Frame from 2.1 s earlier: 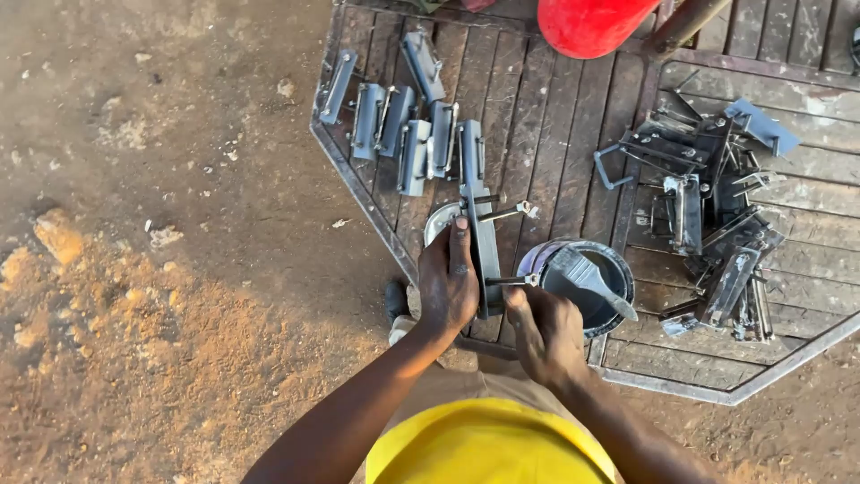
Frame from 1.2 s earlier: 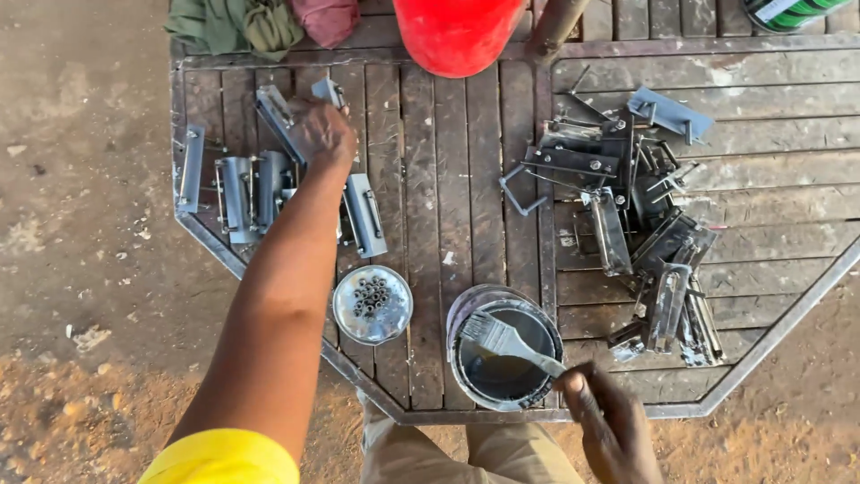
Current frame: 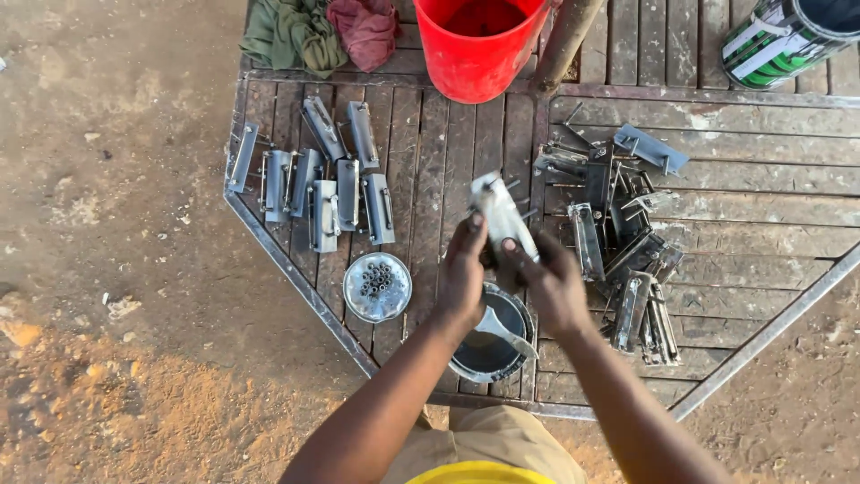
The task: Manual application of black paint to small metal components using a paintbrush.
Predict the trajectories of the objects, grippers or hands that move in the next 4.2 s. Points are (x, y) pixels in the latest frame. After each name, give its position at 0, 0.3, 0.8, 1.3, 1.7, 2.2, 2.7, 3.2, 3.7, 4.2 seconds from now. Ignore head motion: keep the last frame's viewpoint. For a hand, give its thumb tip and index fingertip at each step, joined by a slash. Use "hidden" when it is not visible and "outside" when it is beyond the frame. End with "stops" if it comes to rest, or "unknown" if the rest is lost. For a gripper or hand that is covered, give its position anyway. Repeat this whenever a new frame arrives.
steel angle bracket with holes: (504, 219) (461, 256) (278, 358) (205, 422) (172, 427) (212, 409) (231, 386) (246, 366) (239, 365) (249, 354)
dark steel U-bolt: hidden (462, 237) (305, 341) (221, 417) (189, 421) (228, 404) (246, 381) (261, 361) (254, 360) (264, 350)
left hand: (487, 213)/(492, 211) (478, 251)/(473, 251) (306, 347)/(300, 338) (228, 416)/(229, 388) (197, 424)/(204, 388) (241, 397)/(227, 374) (255, 371)/(231, 336) (271, 356)/(247, 321) (266, 359)/(265, 335) (263, 346)/(262, 325)
right hand: (499, 248)/(500, 251) (483, 291)/(474, 278) (366, 387)/(369, 385) (266, 454)/(271, 457) (259, 473)/(240, 467) (291, 444)/(271, 450) (308, 424)/(296, 416) (315, 404)/(313, 393) (334, 402)/(329, 393) (337, 407)/(330, 398)

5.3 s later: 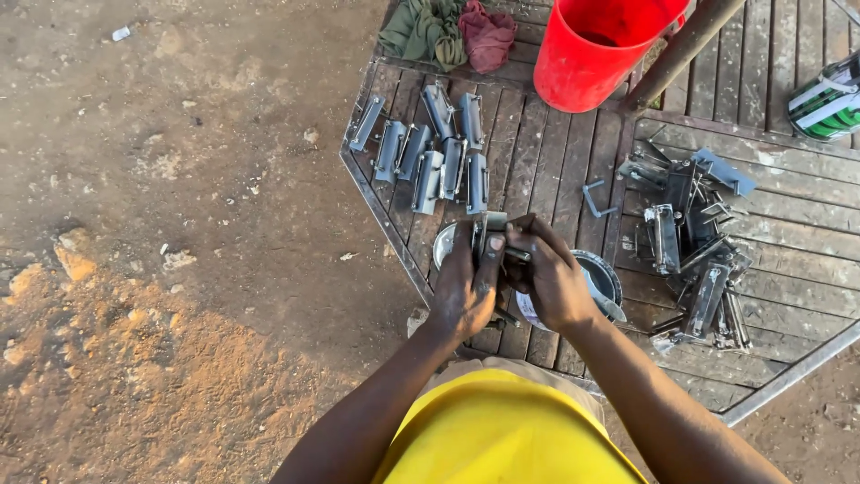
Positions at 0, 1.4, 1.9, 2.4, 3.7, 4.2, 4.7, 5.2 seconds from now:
steel angle bracket with holes: (486, 242) (486, 235) (486, 234) (490, 242) (490, 250) (491, 248) (452, 260) (453, 273)
left hand: (503, 239)/(496, 240) (496, 228)/(481, 215) (502, 222)/(498, 225) (500, 226)/(493, 226) (505, 241)/(499, 238) (503, 236)/(495, 230) (447, 225)/(445, 221) (424, 231)/(423, 237)
right hand: (507, 234)/(501, 234) (509, 226)/(499, 214) (510, 226)/(495, 213) (520, 217)/(527, 232) (525, 227)/(516, 240) (540, 230)/(536, 241) (497, 270)/(490, 289) (494, 312)/(492, 287)

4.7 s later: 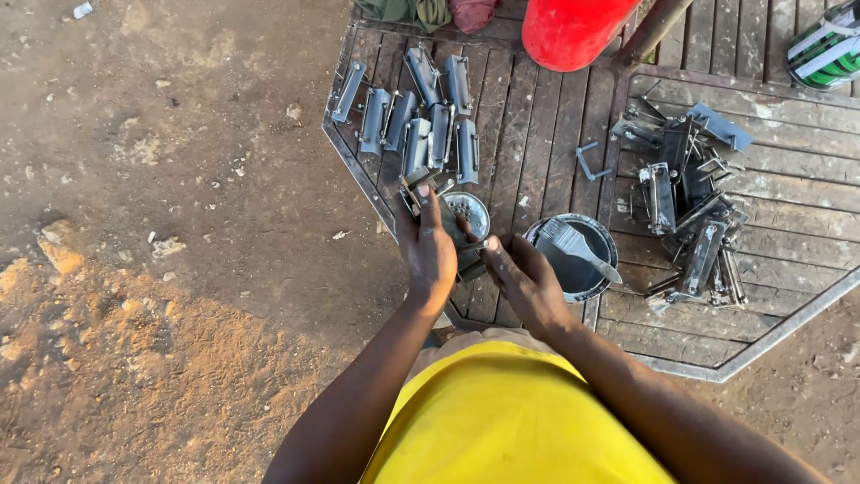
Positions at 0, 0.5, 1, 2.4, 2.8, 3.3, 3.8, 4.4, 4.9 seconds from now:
steel angle bracket with holes: (441, 229) (444, 244) (450, 251) (449, 241) (445, 239) (441, 249) (438, 264) (425, 266) (460, 266)
dark steel U-bolt: hidden hidden hidden (425, 211) (424, 208) (420, 221) (423, 237) (420, 252) hidden
left hand: (433, 192)/(431, 189) (411, 202)/(411, 209) (423, 200)/(418, 209) (427, 192)/(430, 205) (438, 188)/(443, 205) (428, 203)/(424, 215) (429, 222)/(432, 237) (431, 235)/(429, 243) (456, 246)/(456, 256)
right hand: (486, 235)/(481, 256) (485, 279)/(482, 253) (484, 258)/(476, 244) (482, 258)/(479, 268) (474, 272)/(474, 263) (474, 280)/(474, 268) (491, 269)/(483, 263) (481, 230)/(479, 228) (467, 275)/(474, 274)

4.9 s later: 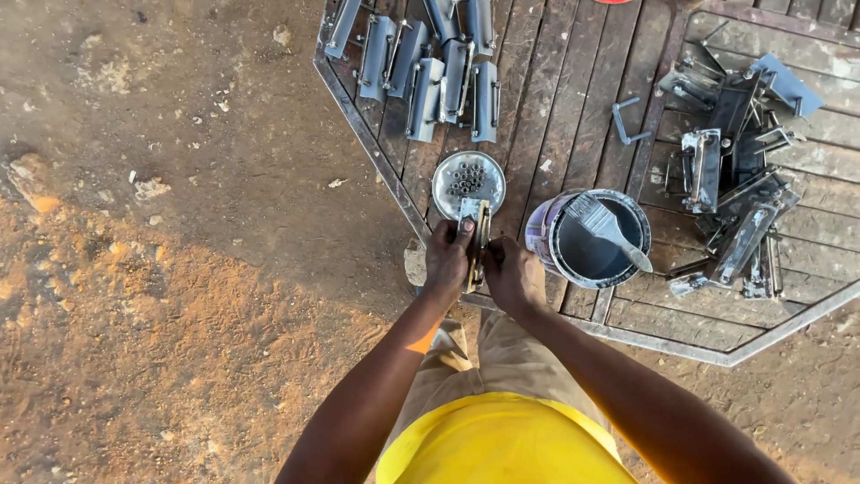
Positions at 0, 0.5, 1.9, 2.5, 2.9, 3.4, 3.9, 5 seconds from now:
steel angle bracket with holes: (473, 242) (480, 253) (532, 289) (536, 276) (542, 271) (533, 249) stops
paintbrush: (609, 230) (609, 230) (609, 230) (609, 230) (609, 230) (610, 240) (626, 248) (611, 268)
left hand: (470, 220)/(469, 231) (459, 242)/(459, 256) (474, 235)/(471, 240) (505, 239)/(498, 254) (514, 276)/(506, 284) (511, 283)/(508, 292) stops
right hand: (480, 252)/(488, 250) (496, 272)/(495, 272) (529, 296)/(538, 307) (548, 299)/(542, 293) (602, 288)/(617, 266) (625, 264)/(636, 260) (635, 247)/(636, 239) (608, 274)/(608, 270)

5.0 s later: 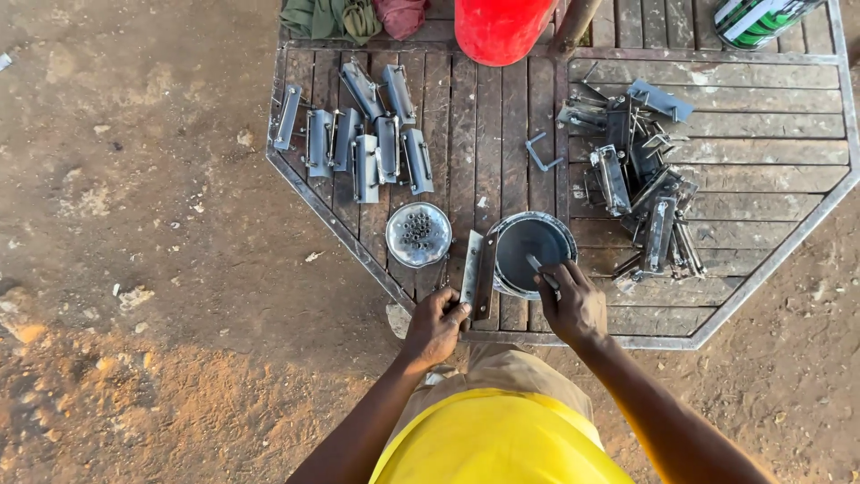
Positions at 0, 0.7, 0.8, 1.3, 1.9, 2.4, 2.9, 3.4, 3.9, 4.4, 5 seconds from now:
steel angle bracket with holes: (477, 274) (474, 266) (474, 262) (493, 257) (510, 236) stops
paintbrush: (542, 272) (568, 260) (567, 257) (570, 254) (544, 253) (536, 253) (547, 236) (566, 218) (556, 254) (543, 246) (544, 258)
left hand: (465, 304)/(466, 312) (461, 294)/(460, 300) (462, 294)/(464, 300) (472, 289)/(474, 295) (480, 261)/(478, 264) (483, 262)/(479, 265) stops
right hand: (540, 278)/(540, 274) (575, 255)/(577, 257) (574, 253)/(577, 253) (579, 249)/(579, 250) (562, 238)/(561, 244) (550, 240)/(549, 242) (560, 218)/(558, 221) (585, 209)/(582, 218) (564, 239)/(563, 251) (540, 262)/(543, 266) (568, 255)/(563, 259)

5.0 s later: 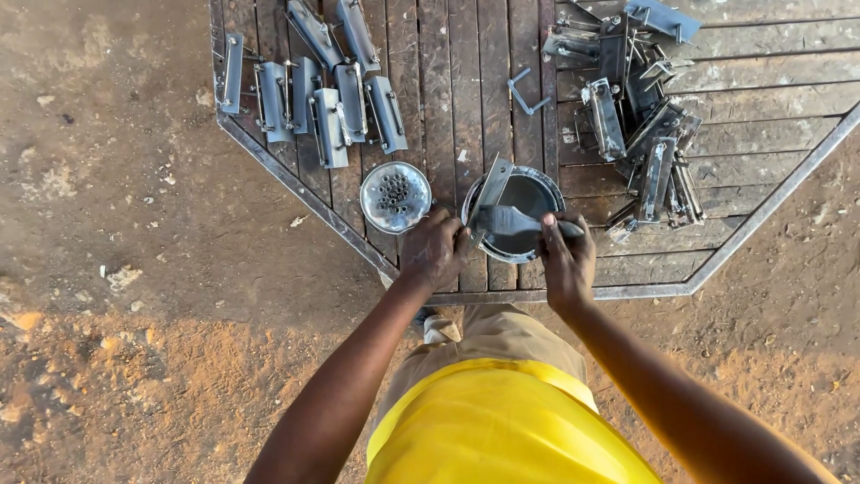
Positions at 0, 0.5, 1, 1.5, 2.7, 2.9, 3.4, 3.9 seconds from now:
steel angle bracket with holes: (488, 200) (492, 201) (489, 200) (489, 203) (438, 237) (435, 238) (437, 233) (440, 229)
paintbrush: (527, 223) (562, 196) (529, 234) (558, 224) (504, 216) (499, 205) (513, 214) (525, 197)
left hand: (466, 229)/(460, 237) (468, 226)/(464, 236) (467, 231)/(461, 239) (469, 235)/(462, 239) (418, 267)/(422, 279) (415, 268)/(418, 281) (418, 265)/(421, 275) (422, 260)/(422, 266)
right hand: (551, 220)/(546, 225) (581, 199)/(582, 198) (549, 228)/(545, 233) (566, 218)/(568, 221) (493, 219)/(497, 210) (499, 214)/(502, 205) (512, 220)/(519, 219) (529, 225)/(534, 219)

